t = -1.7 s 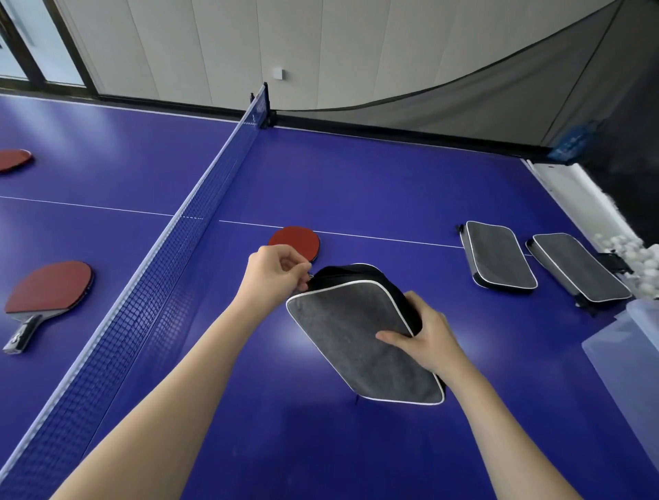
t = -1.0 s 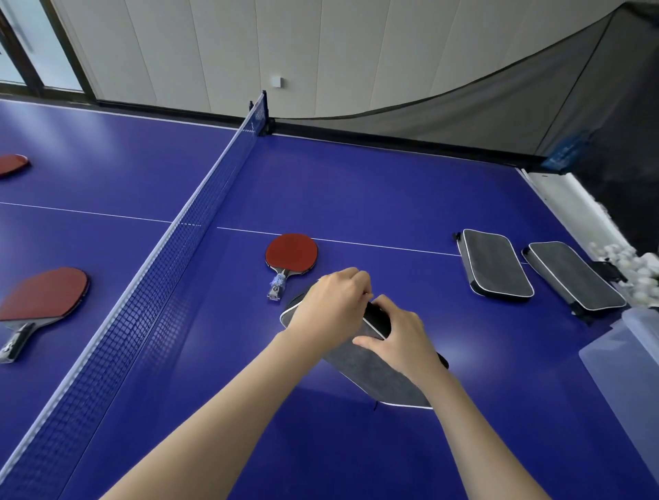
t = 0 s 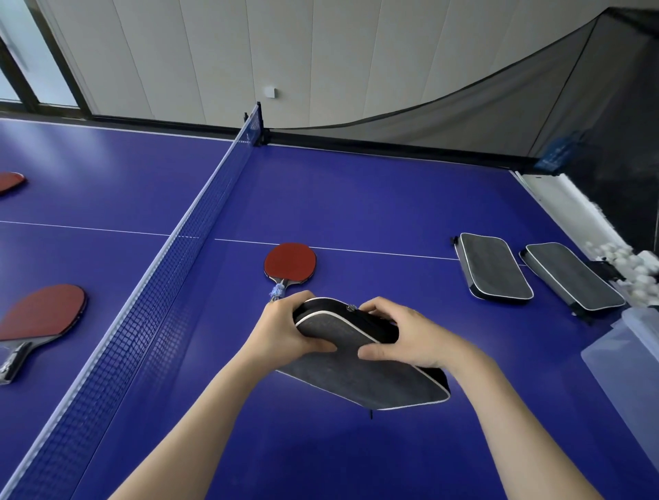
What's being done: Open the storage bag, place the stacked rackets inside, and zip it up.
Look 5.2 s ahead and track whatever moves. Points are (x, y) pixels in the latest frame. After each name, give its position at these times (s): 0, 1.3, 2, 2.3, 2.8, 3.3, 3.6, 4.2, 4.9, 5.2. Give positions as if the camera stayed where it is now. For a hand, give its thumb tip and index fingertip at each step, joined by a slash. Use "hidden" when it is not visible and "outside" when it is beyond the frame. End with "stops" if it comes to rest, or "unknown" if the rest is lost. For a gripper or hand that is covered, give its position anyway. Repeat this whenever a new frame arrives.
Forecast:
gray zippered racket bag: (362, 360) (328, 346) (319, 336) (310, 337) (296, 325) (308, 326) (324, 326) (336, 342) (319, 356) (317, 357)
left hand: (334, 349)/(325, 316) (320, 352)/(314, 328) (277, 331)/(259, 301) (260, 337)/(250, 316) (238, 330)/(238, 311) (253, 335)/(249, 312) (275, 342)/(270, 321) (338, 357)/(325, 314) (321, 357)/(303, 356) (323, 352)/(298, 361)
right hand: (351, 346)/(352, 316) (354, 320)/(362, 330) (414, 299)/(418, 303) (407, 293)/(411, 298) (404, 290)/(401, 289) (411, 286)/(414, 291) (428, 266)/(423, 279) (370, 290)/(364, 298) (372, 299)/(378, 312) (376, 296)/(384, 308)

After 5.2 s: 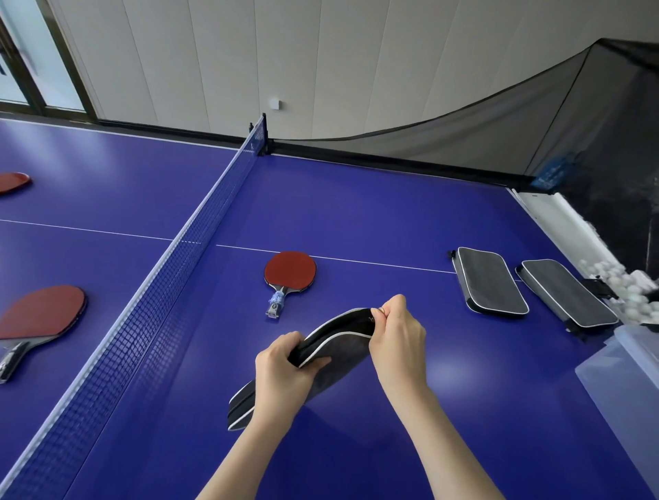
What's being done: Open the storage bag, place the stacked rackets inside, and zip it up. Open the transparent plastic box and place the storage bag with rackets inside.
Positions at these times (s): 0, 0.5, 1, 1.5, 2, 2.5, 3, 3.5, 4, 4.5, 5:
gray zippered racket bag: (317, 363) (313, 365) (297, 357) (298, 347) (375, 353) (532, 443) (612, 478) (547, 443) (539, 438) stops
left hand: (323, 358)/(299, 366) (308, 349)/(297, 329) (272, 342)/(264, 325) (267, 307)/(259, 304) (361, 332)/(344, 324) (521, 417)/(487, 406) (599, 482)/(555, 451) (538, 443)/(510, 430) (531, 439)/(483, 409) (610, 404)/(574, 386) outside
right hand: (376, 305)/(384, 316) (389, 306)/(388, 314) (343, 343)/(342, 329) (332, 332)/(332, 336) (415, 346)/(409, 359) (586, 449)/(567, 457) outside/(648, 488) (586, 451)/(586, 450) (576, 446)/(588, 432) (655, 391)/(644, 376) outside

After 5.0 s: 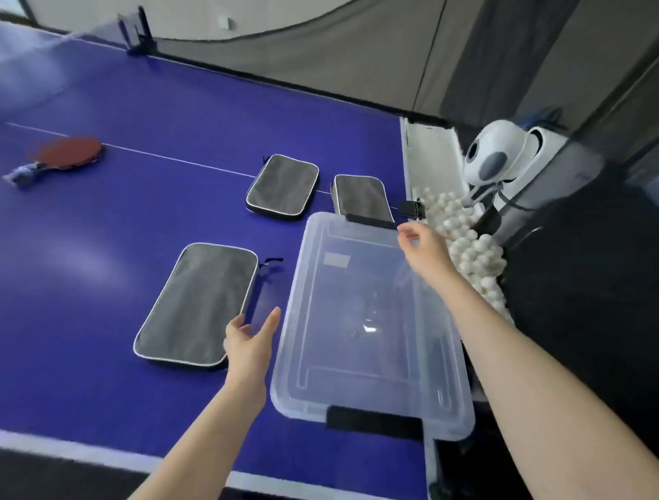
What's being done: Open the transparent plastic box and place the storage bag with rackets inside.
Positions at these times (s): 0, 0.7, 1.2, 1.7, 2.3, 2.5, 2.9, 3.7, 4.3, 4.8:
left hand: (277, 307)/(245, 311) (370, 406)/(351, 419) (368, 409)/(352, 415) (370, 412)/(351, 420) (379, 414)/(361, 414) (382, 414)/(363, 405) (385, 416)/(362, 403) (267, 416)/(264, 386) (303, 305)/(295, 321) (298, 298)/(295, 309)
right hand: (401, 237)/(397, 232) (376, 226)/(378, 219) (371, 226)/(371, 226) (370, 223)/(379, 233) (369, 221)/(370, 226) (369, 219)/(375, 219) (375, 213)/(385, 229) (421, 238)/(435, 236) (440, 311)/(445, 330) (455, 306)/(453, 322)

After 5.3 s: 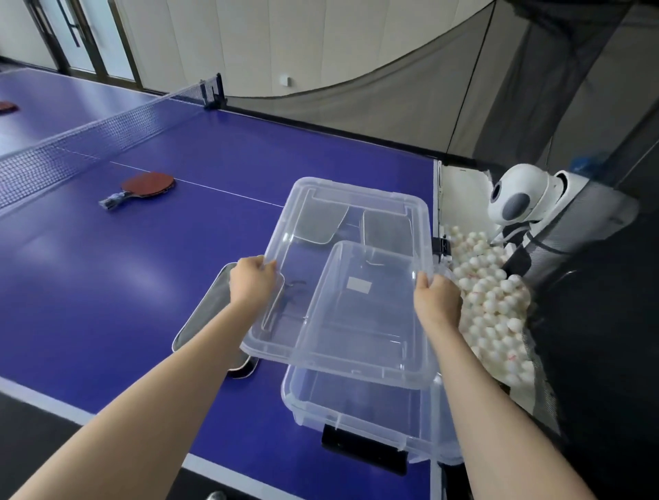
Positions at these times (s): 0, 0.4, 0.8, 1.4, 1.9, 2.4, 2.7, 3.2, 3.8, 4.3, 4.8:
gray zippered racket bag: (214, 318) (214, 318) (214, 318) (214, 318) (214, 318) (232, 315) (228, 317) (222, 280) (333, 254) (386, 326) (366, 359)
transparent plastic box lid: (348, 276) (210, 245) (135, 278) (137, 297) (143, 299) stops
left hand: (268, 266)/(270, 276) (135, 233)/(132, 248) (70, 256)/(65, 260) (75, 277)/(68, 287) (93, 272)/(92, 259) (214, 303)/(209, 304) (213, 305)/(210, 311) (205, 268)/(205, 269) (313, 238)/(305, 237) (352, 309)/(351, 313) (351, 345)/(334, 342)
right hand: (427, 274)/(425, 294) (270, 243)/(275, 258) (179, 279)/(184, 287) (172, 297)/(186, 302) (180, 283)/(194, 286) (256, 319)/(281, 334) (241, 321)/(255, 334) (242, 288)/(254, 294) (367, 273)/(369, 278) (409, 337)/(414, 340) (386, 369)/(394, 377)

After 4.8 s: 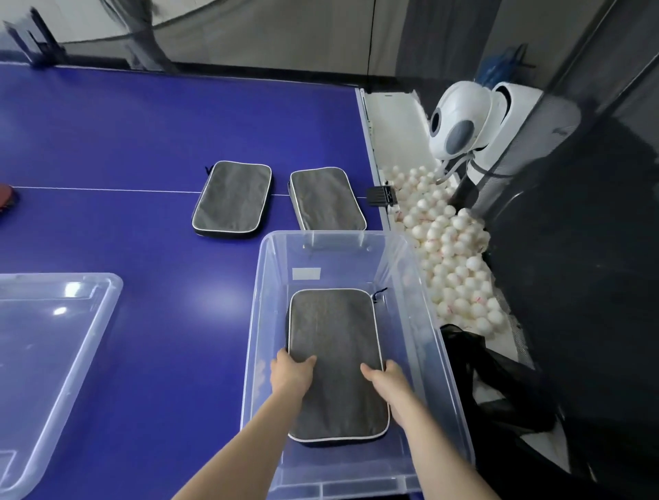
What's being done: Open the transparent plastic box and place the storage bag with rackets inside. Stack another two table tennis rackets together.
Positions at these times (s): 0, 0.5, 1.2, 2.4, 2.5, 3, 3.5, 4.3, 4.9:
gray zippered racket bag: (336, 364) (330, 366) (317, 344) (317, 344) (317, 344) (317, 344) hidden hidden hidden
red racket with blue-white handle: (6, 198) (6, 198) (6, 198) (6, 198) (6, 198) (6, 198) (6, 198) (6, 198) (9, 218)
left hand: (314, 355)/(294, 354) (305, 363)/(283, 359) (303, 329)/(296, 307) outside outside outside outside outside outside
right hand: (360, 367)/(370, 369) (355, 369)/(372, 368) (354, 315)/(371, 292) outside/(7, 264) outside outside outside outside outside

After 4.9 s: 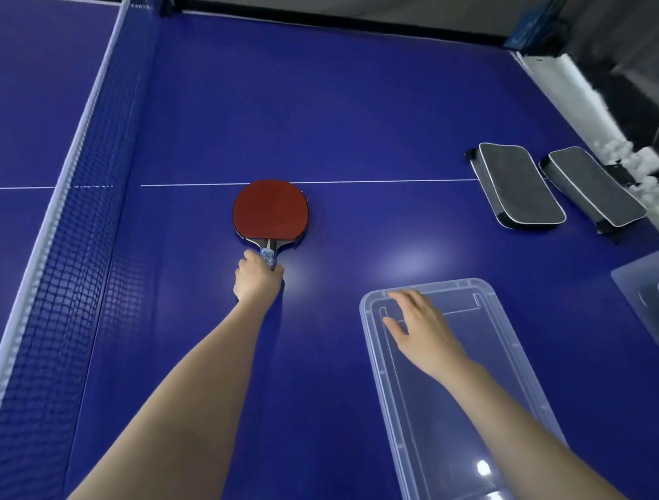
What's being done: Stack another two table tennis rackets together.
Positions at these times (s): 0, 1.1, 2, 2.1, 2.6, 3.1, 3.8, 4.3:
red racket with blue-white handle: (271, 219) (195, 342) hidden hidden hidden hidden outside outside
left hand: (276, 268)/(255, 265) (234, 442)/(222, 469) unknown
right hand: (386, 312)/(387, 290) (369, 383)/(366, 337) outside outside unknown

